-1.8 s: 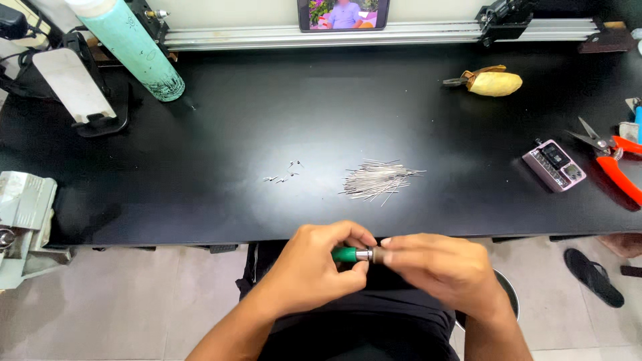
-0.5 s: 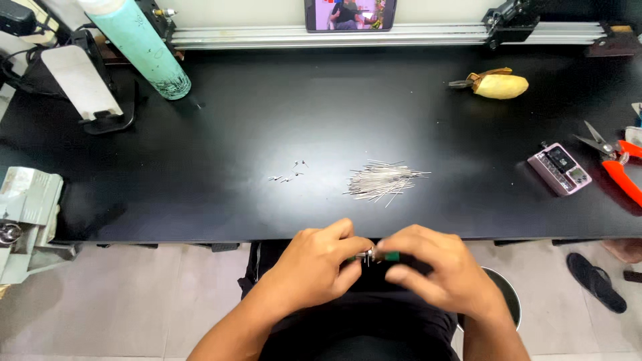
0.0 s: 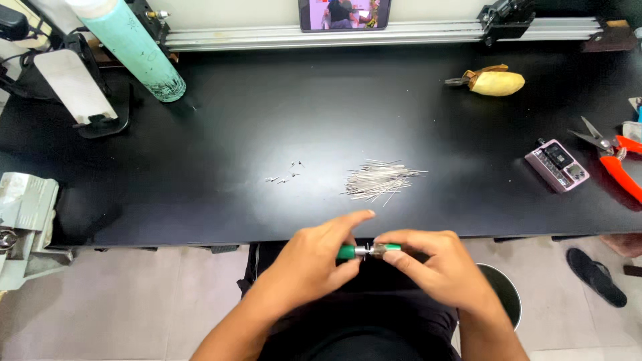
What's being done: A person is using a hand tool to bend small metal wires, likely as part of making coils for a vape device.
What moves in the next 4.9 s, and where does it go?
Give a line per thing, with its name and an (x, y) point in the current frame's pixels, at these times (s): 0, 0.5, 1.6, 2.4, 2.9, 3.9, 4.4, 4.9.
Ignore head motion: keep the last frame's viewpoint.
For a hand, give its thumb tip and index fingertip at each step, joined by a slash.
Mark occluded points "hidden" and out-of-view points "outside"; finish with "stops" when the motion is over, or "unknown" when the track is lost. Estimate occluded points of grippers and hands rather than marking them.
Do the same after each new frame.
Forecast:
green-handled coiling tool with metal rod: (351, 252) (279, 197) (358, 265) (350, 250) (371, 258) (357, 261) (350, 247) (271, 193)
green and bronze winding cap: (385, 249) (400, 189) hidden (390, 246) (395, 258) (387, 261) (384, 246) hidden
thin metal wire: (368, 250) (320, 151) stops
thin metal wire: hidden hidden (382, 263) (367, 224) (376, 242) (371, 264) (366, 245) (295, 176)
left hand: (355, 259)/(373, 221) (304, 191)/(289, 174) (381, 275)/(390, 265) (362, 259)/(370, 237) (365, 258)/(380, 241) (360, 263)/(378, 253) (354, 256)/(370, 215) (303, 188)/(281, 169)
right hand: (392, 248)/(386, 259) (397, 197)/(395, 187) (390, 250)/(399, 254) (405, 253)/(394, 253) (406, 236)/(405, 272) (391, 268)/(384, 249) (393, 245)/(387, 254) (397, 193)/(393, 183)

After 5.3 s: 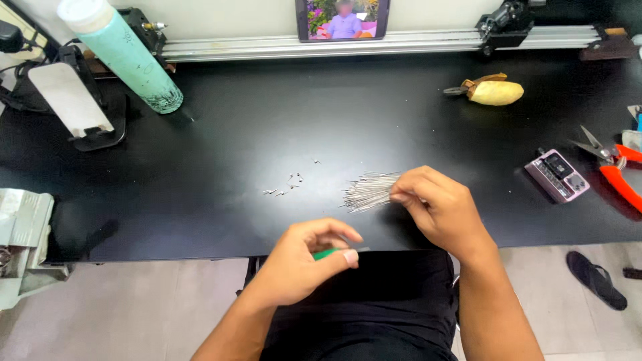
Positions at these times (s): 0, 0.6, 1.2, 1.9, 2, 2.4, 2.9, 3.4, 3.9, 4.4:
green-handled coiling tool with metal rod: (328, 254) (358, 277) (351, 261) (353, 272) (353, 270) (348, 271) (356, 273) stops
green and bronze winding cap: hidden hidden (392, 257) (388, 268) (387, 268) (384, 271) stops
thin metal wire: hidden (386, 274) (365, 234) (369, 247) (365, 247) (365, 253) (373, 257) (368, 271) (371, 275) (375, 274)
left hand: (350, 250)/(353, 240) (384, 288)/(395, 274) (364, 270)/(368, 249) (362, 278)/(367, 260) (363, 277)/(373, 262) (360, 279)/(378, 255) (366, 289)/(367, 242) (353, 275)/(375, 246) stops
right hand: (400, 193)/(395, 197) (401, 243)/(396, 257) (404, 268)/(399, 261) (396, 270)/(390, 263) (396, 269)/(390, 265) (403, 275)/(395, 265) (395, 260)/(397, 283) (393, 262)/(391, 278) (396, 260)/(387, 278) (393, 255)/(392, 289)

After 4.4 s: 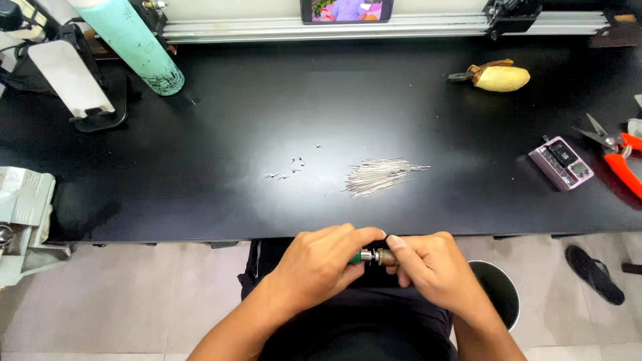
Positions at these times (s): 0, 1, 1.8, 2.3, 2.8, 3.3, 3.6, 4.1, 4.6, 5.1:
green-handled coiling tool with metal rod: (359, 257) (328, 245) (347, 255) (342, 246) (354, 253) (361, 250) (362, 248) (357, 251) (354, 246) (268, 192)
green and bronze winding cap: (387, 258) hidden (413, 214) (394, 243) (388, 254) (379, 248) (383, 246) (382, 251) (381, 245) hidden
thin metal wire: hidden hidden (368, 236) (359, 225) (373, 260) (368, 261) (365, 256) (366, 254) (369, 245) (287, 176)
left hand: (357, 259)/(375, 233) (350, 241)/(354, 232) (362, 267)/(373, 243) (356, 256)/(361, 232) (363, 265)/(366, 242) (353, 247)/(367, 233) (352, 249)/(370, 240) (352, 250)/(367, 240) (354, 250)/(375, 214) (297, 186)/(277, 168)
right hand: (394, 238)/(392, 273) (404, 190)/(399, 199) (406, 228)/(391, 210) (401, 254)/(396, 246) (392, 260)/(391, 252) (387, 266)/(378, 245) (395, 246)/(385, 252) (385, 261)/(379, 245) (391, 238)/(385, 257) (400, 188)/(395, 174)

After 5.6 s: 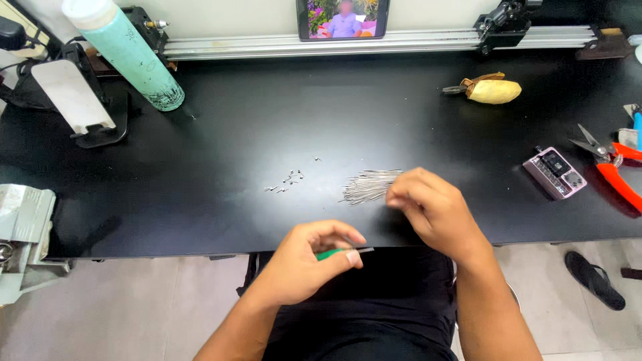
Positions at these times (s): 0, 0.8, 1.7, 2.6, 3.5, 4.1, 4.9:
green-handled coiling tool with metal rod: (331, 255) (347, 269) (354, 268) (351, 270) (340, 257) (264, 190) (346, 277)
green and bronze winding cap: hidden (408, 231) (383, 267) (382, 268) (397, 246) hidden hidden
thin metal wire: hidden (369, 259) (374, 259) (366, 280) (359, 252) hidden hidden
left hand: (354, 252)/(359, 243) (366, 280)/(376, 266) (364, 281)/(367, 257) (357, 273)/(369, 257) (350, 268)/(356, 218) (291, 187)/(264, 176) (365, 285)/(378, 267)
right hand: (397, 194)/(392, 198) (396, 244)/(387, 225) (390, 270)/(393, 268) (380, 283)/(372, 266) (394, 251)/(385, 237) (382, 191)/(384, 191) (393, 247)/(391, 255)

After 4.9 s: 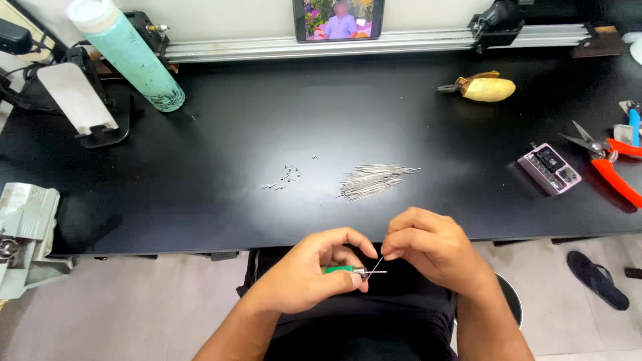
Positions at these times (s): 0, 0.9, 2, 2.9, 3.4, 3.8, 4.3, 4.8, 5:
green-handled coiling tool with metal rod: (343, 271) (341, 259) (355, 264) (345, 259) (265, 205) (323, 250) (343, 266) (336, 251) (336, 253)
thin metal wire: (375, 267) (356, 235) (360, 271) (361, 258) hidden hidden hidden hidden hidden
thin metal wire: hidden hidden hidden hidden hidden hidden (368, 265) (350, 227) (351, 228)
left hand: (362, 278)/(375, 260) (356, 265)/(359, 244) (348, 267)/(363, 258) (350, 264)/(364, 223) (292, 199)/(276, 180) (344, 246)/(348, 238) (365, 274)/(374, 264) (350, 260)/(355, 240) (350, 259)/(355, 239)
right hand: (389, 241)/(388, 249) (394, 263)/(389, 257) (387, 260)/(377, 266) (383, 254)/(381, 265) (387, 195)/(383, 185) (392, 188)/(388, 194) (379, 240)/(380, 253) (387, 255)/(385, 238) (387, 259)/(384, 249)

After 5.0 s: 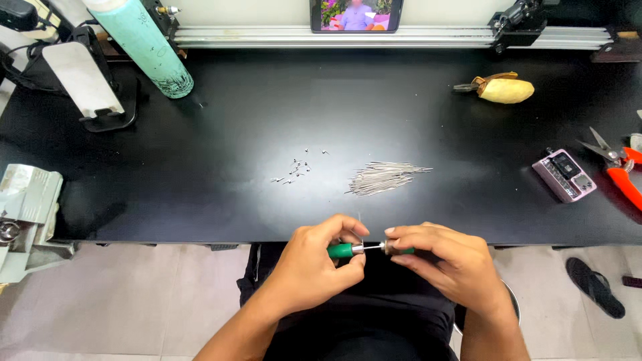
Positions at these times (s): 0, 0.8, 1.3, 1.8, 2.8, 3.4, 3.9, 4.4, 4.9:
green-handled coiling tool with metal rod: (344, 251) (358, 259) (355, 263) (354, 261) (292, 218) (355, 267) (346, 253) (344, 253) (361, 261)
green and bronze winding cap: (396, 248) (380, 256) (384, 262) (385, 262) hidden hidden (404, 241) (392, 248) (391, 260)
thin metal wire: (360, 227) (365, 269) (368, 272) (372, 262) hidden hidden hidden hidden hidden
thin metal wire: hidden hidden hidden hidden hidden (384, 263) (365, 245) (361, 230) (376, 253)
left hand: (359, 258)/(363, 237) (353, 261)/(366, 253) (356, 264)/(370, 249) (361, 267)/(377, 246) (319, 210)/(308, 187) (378, 274)/(386, 257) (361, 264)/(370, 243) (359, 261)/(365, 242) (367, 268)/(371, 242)
right hand: (397, 259)/(394, 249) (395, 259)/(384, 247) (384, 276)/(378, 255) (388, 263)/(385, 261) (394, 183)/(393, 185) (397, 236)/(395, 247) (408, 248)/(391, 225) (402, 257)/(395, 256) (400, 244)/(407, 279)

